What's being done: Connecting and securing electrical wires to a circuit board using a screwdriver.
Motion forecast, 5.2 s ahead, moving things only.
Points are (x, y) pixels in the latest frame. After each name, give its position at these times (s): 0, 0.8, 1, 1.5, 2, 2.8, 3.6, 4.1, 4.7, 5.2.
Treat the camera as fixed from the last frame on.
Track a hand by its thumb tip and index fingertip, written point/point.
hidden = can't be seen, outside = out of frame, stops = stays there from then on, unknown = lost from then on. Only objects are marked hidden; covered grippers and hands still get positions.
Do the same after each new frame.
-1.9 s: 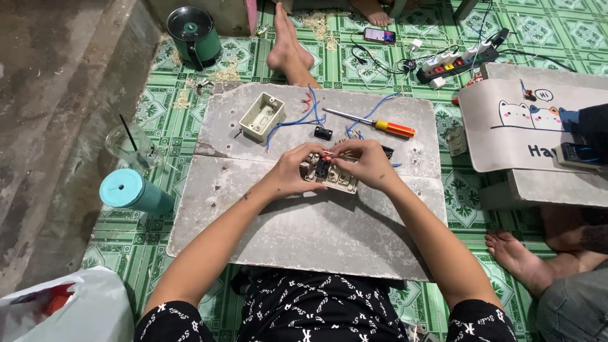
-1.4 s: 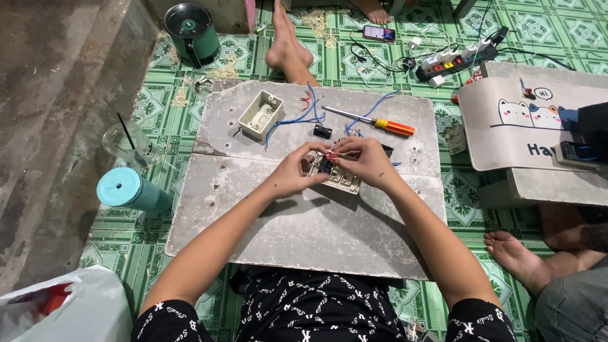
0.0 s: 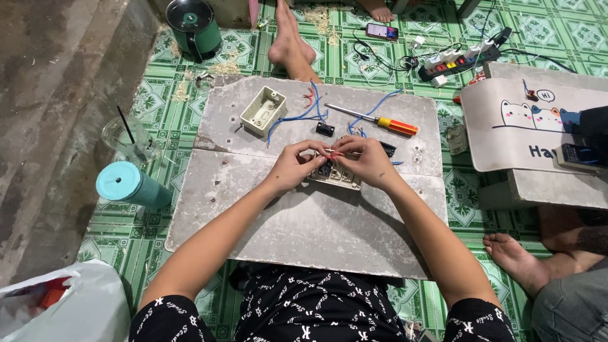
cream socket board with red wire: (334, 172) (333, 172) (334, 173) (332, 174) (329, 173) (327, 171) (327, 155) (321, 142) (329, 170) (329, 169)
red and yellow screwdriver: (380, 121) (380, 121) (380, 121) (380, 121) (380, 121) (380, 121) (380, 121) (380, 121) (381, 120) (360, 122)
left hand: (325, 160)/(326, 154) (325, 161)/(325, 157) (325, 160)/(326, 156) (327, 161)/(327, 158) (324, 160)/(324, 155) (324, 161)/(325, 157) (323, 155)/(326, 153) (311, 144)/(311, 140) (321, 162)/(323, 156) (321, 159)/(320, 148)
right hand: (335, 160)/(332, 155) (335, 162)/(334, 156) (336, 160)/(333, 156) (335, 163)/(333, 157) (334, 161)/(330, 156) (331, 159)/(329, 155) (344, 145)/(342, 141) (366, 126)/(361, 118) (388, 123)/(385, 116) (365, 127)/(362, 117)

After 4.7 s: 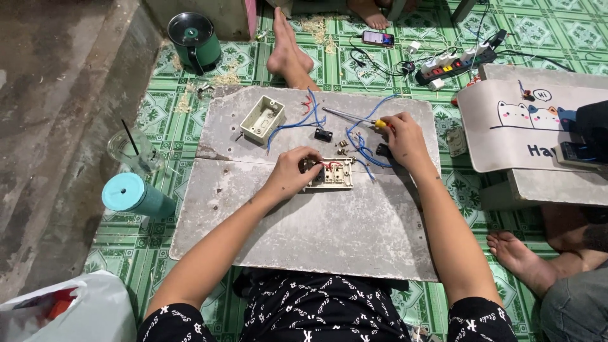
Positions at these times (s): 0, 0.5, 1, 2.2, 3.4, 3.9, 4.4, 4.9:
red and yellow screwdriver: (377, 123) (356, 126) (353, 133) (335, 142) (381, 134) stops
left hand: (320, 166)/(322, 160) (320, 164)/(319, 153) (272, 129)/(290, 133) (308, 147)/(308, 143) (318, 188)/(316, 164) (321, 188)/(324, 163) (319, 184)/(324, 156) (316, 160)/(321, 152)
right hand: (385, 126)/(382, 120) (362, 131)/(358, 122) (359, 135)/(355, 127) (346, 144)/(340, 139) (385, 138)/(383, 130) (355, 150)/(354, 143) (346, 152)/(347, 148) (357, 145)/(358, 139)

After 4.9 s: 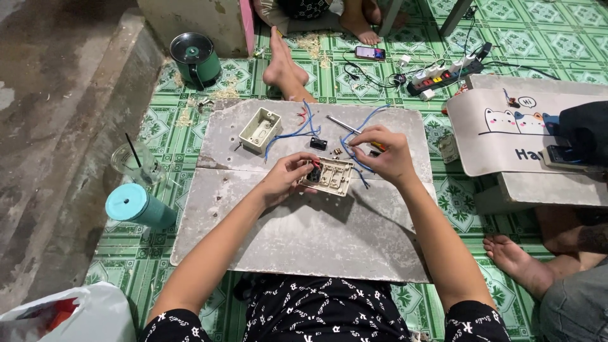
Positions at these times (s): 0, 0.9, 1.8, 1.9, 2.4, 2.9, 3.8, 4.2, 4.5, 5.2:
cream socket board with red wire: (327, 177) (326, 180) (325, 180) (325, 179) (325, 178) (323, 177) (323, 176) (325, 177) (327, 177) (319, 165)
left hand: (312, 166)/(317, 159) (317, 169)/(317, 165) (318, 170)/(317, 164) (317, 168)/(316, 163) (320, 170)/(318, 165) (317, 166)/(316, 161) (317, 165)/(315, 161) (318, 165)/(318, 162) (317, 166)/(317, 161) (304, 156)/(305, 153)
right hand: (351, 150)/(351, 144) (325, 170)/(326, 167) (324, 168)/(320, 162) (324, 168)/(320, 162) (322, 168)/(320, 164) (323, 167)/(322, 162) (321, 169)/(320, 163) (324, 173)/(322, 165) (329, 164)/(323, 163) (372, 143)/(376, 138)

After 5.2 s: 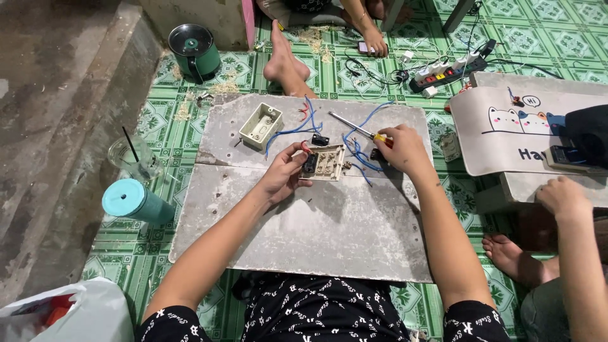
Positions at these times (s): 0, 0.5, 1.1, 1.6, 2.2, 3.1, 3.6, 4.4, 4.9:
red and yellow screwdriver: (375, 136) (373, 128) (403, 123) (388, 140) (379, 138) (379, 137) (375, 138) (372, 135) (372, 134)
right hand: (376, 142)/(380, 136) (376, 136)/(379, 128) (429, 120)/(463, 101) (411, 131)/(440, 113) (401, 131)/(427, 113) (399, 129)/(427, 112) (406, 133)/(430, 102) (406, 128)/(428, 92) (413, 127)/(431, 92)

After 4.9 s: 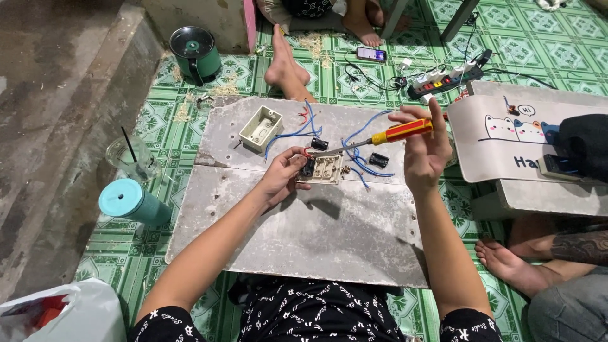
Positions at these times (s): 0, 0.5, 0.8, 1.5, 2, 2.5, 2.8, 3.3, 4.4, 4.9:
right hand: (414, 134)/(433, 99) (405, 138)/(426, 105) (400, 140)/(424, 105) (403, 131)/(426, 98) (396, 141)/(427, 100) (404, 136)/(433, 95) (400, 136)/(435, 94) (402, 139)/(421, 104) (405, 135)/(425, 100) (394, 138)/(423, 99)

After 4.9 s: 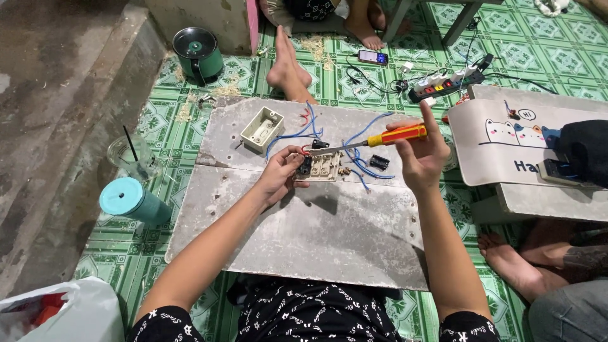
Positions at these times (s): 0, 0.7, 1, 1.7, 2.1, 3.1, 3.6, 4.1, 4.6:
right hand: (395, 140)/(424, 101) (398, 140)/(431, 99) (407, 141)/(434, 101) (395, 143)/(425, 104) (397, 145)/(421, 107) (395, 150)/(413, 115) (397, 148)/(416, 115) (399, 145)/(418, 112) (402, 140)/(420, 108)

